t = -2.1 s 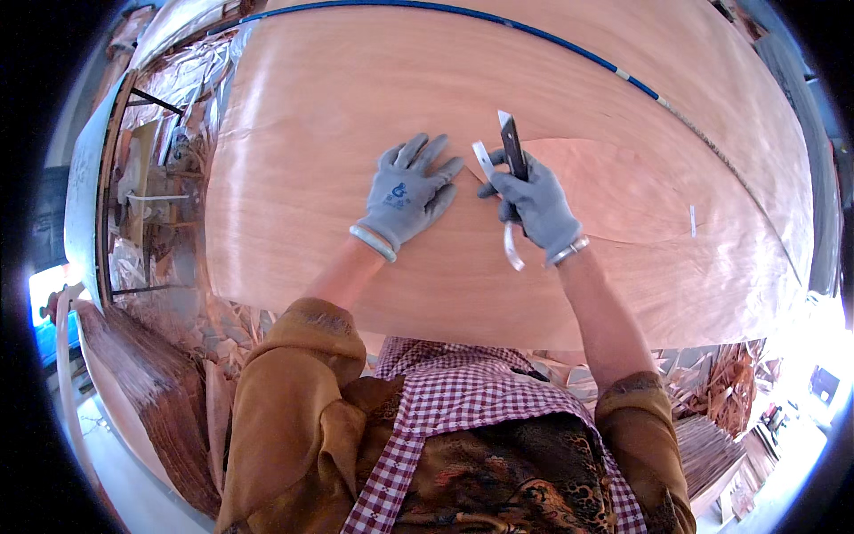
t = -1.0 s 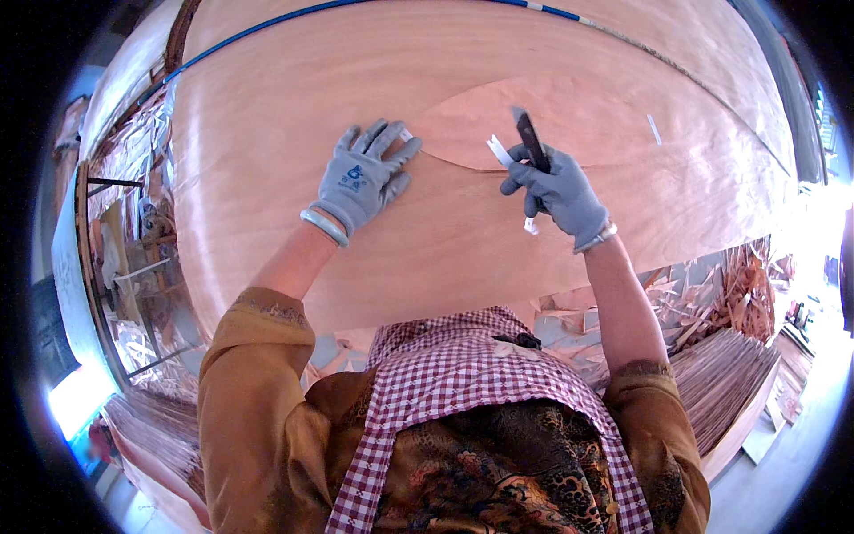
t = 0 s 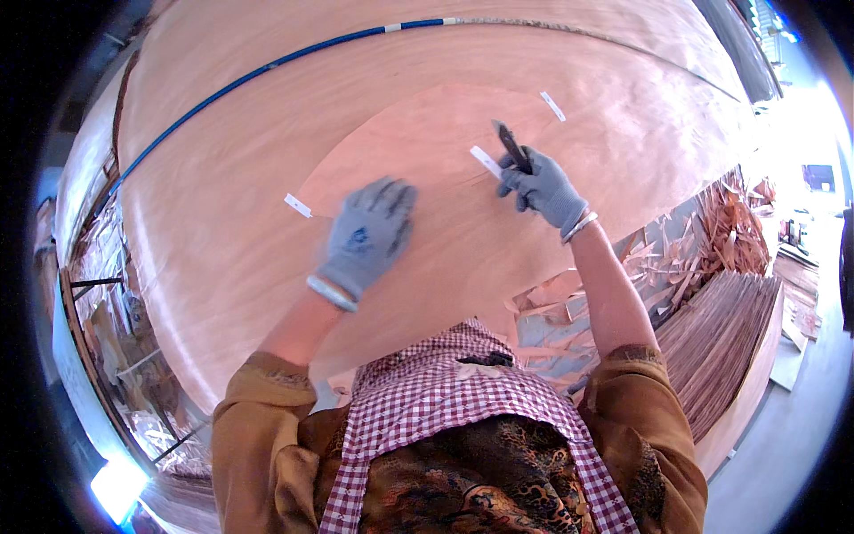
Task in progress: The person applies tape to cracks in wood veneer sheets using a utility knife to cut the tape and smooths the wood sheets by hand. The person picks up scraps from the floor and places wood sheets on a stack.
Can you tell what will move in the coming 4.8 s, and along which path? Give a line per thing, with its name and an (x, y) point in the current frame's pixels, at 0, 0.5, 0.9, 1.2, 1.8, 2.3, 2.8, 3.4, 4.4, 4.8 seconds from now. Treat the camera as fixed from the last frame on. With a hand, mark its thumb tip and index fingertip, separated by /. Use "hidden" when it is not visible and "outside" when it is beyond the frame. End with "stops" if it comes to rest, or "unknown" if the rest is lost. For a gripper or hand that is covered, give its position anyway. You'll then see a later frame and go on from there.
black utility knife: (514, 148) (509, 184) (508, 71) (508, 79) (354, 108) (508, 82) (498, 82) (206, 236) hidden hidden
white tape strip: (488, 164) (511, 207) (465, 183) (428, 165) (356, 135) (503, 85) hidden hidden hidden hidden
left hand: (408, 229)/(415, 193) (493, 198)/(499, 170) (485, 113)/(492, 90) (497, 113)/(502, 95) (325, 169)/(311, 138) (366, 171)/(364, 138) (376, 351)/(372, 325) (338, 454)/(337, 450) (242, 466)/(245, 461) (255, 457)/(260, 454)
right hand: (498, 178)/(498, 176) (507, 197)/(517, 206) (499, 93)/(502, 96) (509, 104)/(510, 107) (354, 133)/(366, 129) (505, 108)/(504, 104) (501, 100)/(497, 93) (219, 248)/(227, 248) (167, 291)/(170, 273) (153, 288)/(154, 270)

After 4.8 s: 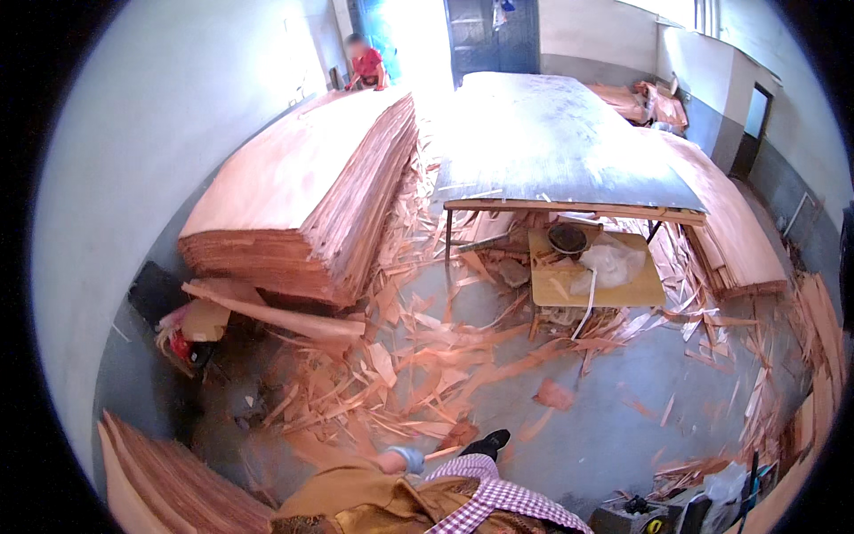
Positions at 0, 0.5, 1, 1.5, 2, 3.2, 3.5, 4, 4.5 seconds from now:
black utility knife: hidden hidden outside (724, 530) outside (649, 495) (648, 494) (652, 492) (689, 475)
left hand: (422, 469)/(420, 467) (519, 384)/(514, 383) (658, 409)/(657, 408) (733, 476)/(729, 481) (780, 479)/(776, 487) unknown
right hand: (663, 510)/(671, 516) outside outside (722, 517)/(723, 518) outside (661, 485)/(649, 491) (660, 484)/(648, 490) (663, 487)/(654, 486) (697, 473)/(688, 475)

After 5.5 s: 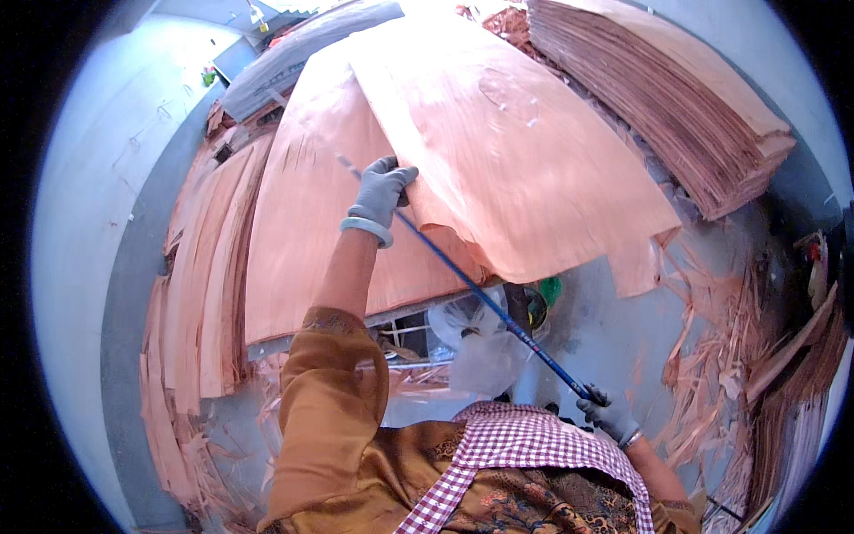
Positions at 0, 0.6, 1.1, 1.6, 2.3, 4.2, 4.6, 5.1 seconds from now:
black utility knife: (595, 396) (667, 320) (769, 281) (813, 220) (816, 157) (785, 120) stops
long blue pole: (427, 243) (670, 362) (775, 336) (814, 252) hidden (794, 141) stops
large veneer sheet with oval patch: (507, 140) (635, 204) (714, 196) (751, 129) (760, 102) (745, 100) (747, 105) (752, 110)
left hand: (414, 169)/(412, 165) (536, 336)/(541, 325) (670, 279)/(676, 280) (744, 209)/(746, 209) (716, 158)/(718, 158) (759, 135)/(757, 135) (755, 135)/(757, 137) (751, 135)/(753, 138)
right hand: (583, 404)/(580, 400) (662, 329)/(657, 308) (773, 286)/(757, 276) (809, 220)/(802, 216) (813, 158)/(809, 156) (783, 123)/(784, 125) stops

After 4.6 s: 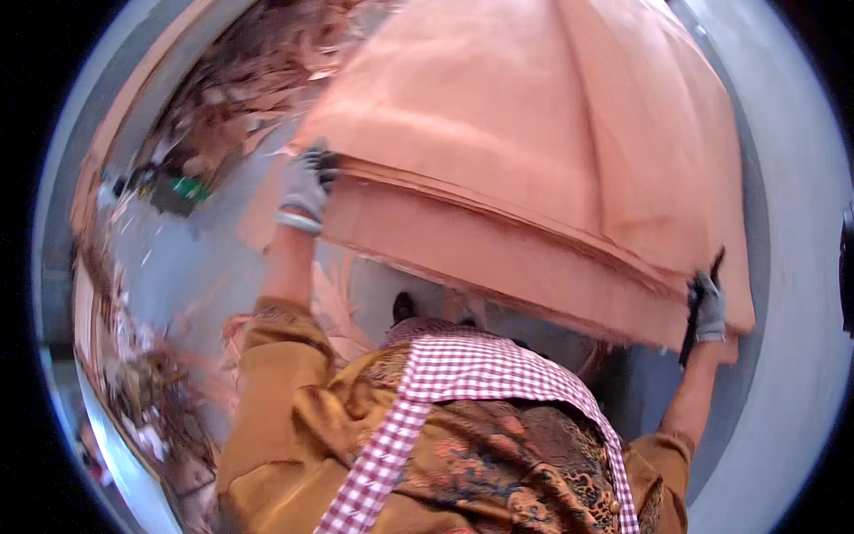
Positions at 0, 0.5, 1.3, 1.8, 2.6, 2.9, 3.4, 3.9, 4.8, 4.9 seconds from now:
black utility knife: (717, 266) (710, 273) (711, 273) (707, 272) (706, 273) (706, 273) (702, 273) (698, 273) (693, 279) (684, 270)
long blue pole: (689, 336) (683, 344) (684, 340) (682, 342) (680, 342) (679, 342) (677, 348) (669, 341) (667, 336) (663, 325)
large veneer sheet with oval patch: (534, 100) (527, 119) (539, 104) (544, 114) (538, 111) (540, 112) (527, 119) (542, 134) (559, 133) (562, 138)
left hand: (322, 141)/(323, 149) (295, 137)/(296, 145) (322, 159)/(327, 164) (342, 133)/(341, 154) (328, 152)/(343, 156) (330, 150)/(341, 155) (328, 131)/(328, 146) (327, 146)/(322, 153) (344, 180)/(342, 171) (332, 178)/(328, 165)
right hand: (702, 274)/(700, 273) (698, 277)/(701, 268) (699, 274)/(694, 279) (696, 275)/(693, 282) (695, 276)/(690, 281) (693, 275)/(689, 279) (694, 272)/(694, 263) (685, 273)/(681, 276) (683, 282)/(684, 279) (678, 277)/(683, 274)

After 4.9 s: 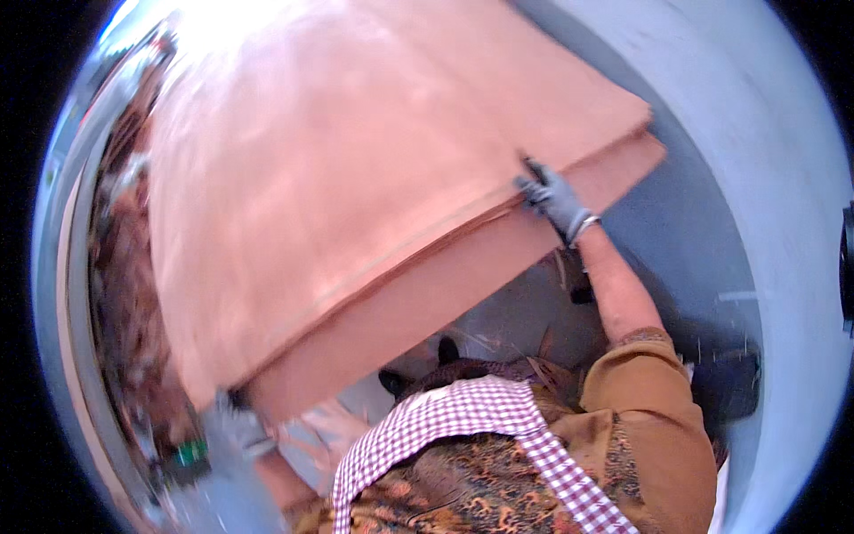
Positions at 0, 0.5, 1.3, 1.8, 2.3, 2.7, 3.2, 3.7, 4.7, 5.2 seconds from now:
black utility knife: (534, 170) (527, 271) (571, 186) (659, 223) (638, 204) (592, 163) (580, 169) (231, 360) (157, 495) (152, 515)
long blue pole: (560, 232) (509, 246) (558, 195) (636, 184) (535, 69) (505, 57) (466, 38) (204, 281) (108, 448) (108, 479)
large veneer sheet with oval patch: (360, 154) (333, 117) (331, 107) (334, 116) (363, 137) (113, 186) stops
left hand: (238, 387)/(230, 379) (297, 351)/(282, 324) (295, 355)/(282, 330) (294, 358)/(284, 334) (284, 359)/(274, 335) (281, 361)/(269, 336) (293, 363)/(285, 335) (275, 523)/(275, 498) outside outside
right hand: (532, 185)/(538, 171) (518, 284)/(528, 283) (555, 209)/(564, 215) (651, 231)/(654, 232) (640, 209)/(636, 212) (575, 169)/(571, 186) (565, 177)/(559, 189) (231, 383)/(239, 388) (167, 505)/(171, 506) (158, 521)/(161, 520)

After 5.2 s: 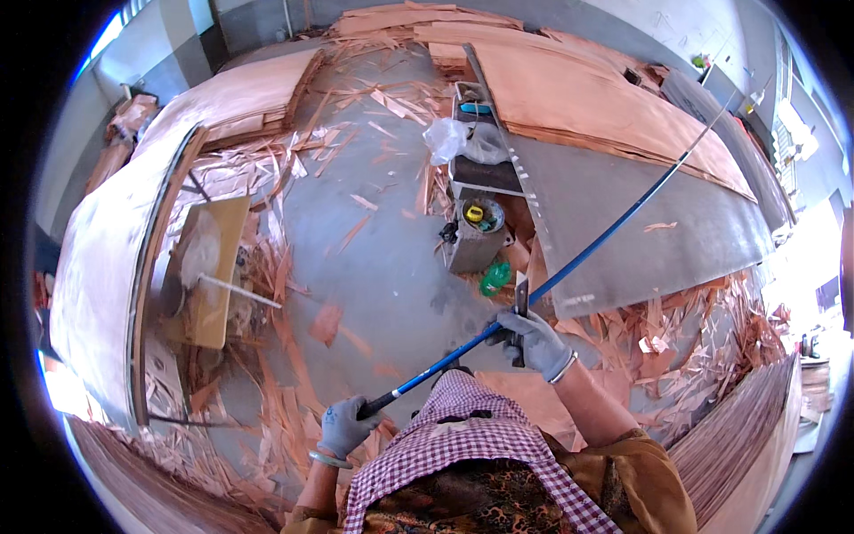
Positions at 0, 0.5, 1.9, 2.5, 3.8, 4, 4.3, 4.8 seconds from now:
black utility knife: (520, 307) (518, 140) (548, 127) (540, 89) (539, 115) (523, 97) (476, 89) (475, 83)
long blue pole: (621, 222) (517, 113) (554, 80) (562, 75) (562, 75) (562, 75) (562, 75) (476, 80)
cracked veneer sheet: (600, 107) (600, 107) (568, 131) (563, 124) (560, 135) (570, 127) (583, 150) (587, 146)
left hand: (380, 417)/(372, 406) (345, 222)/(337, 219) (464, 78)/(462, 80) (517, 86)/(516, 92) (520, 89)/(521, 93) (521, 79)/(524, 83) (512, 57)/(514, 59) (487, 67)/(485, 66)
right hand: (504, 316)/(498, 321) (502, 142)/(494, 148) (539, 125)/(541, 129) (533, 86)/(532, 90) (527, 108)/(533, 119) (516, 90)/(516, 99) (473, 87)/(476, 91) (469, 80)/(475, 83)

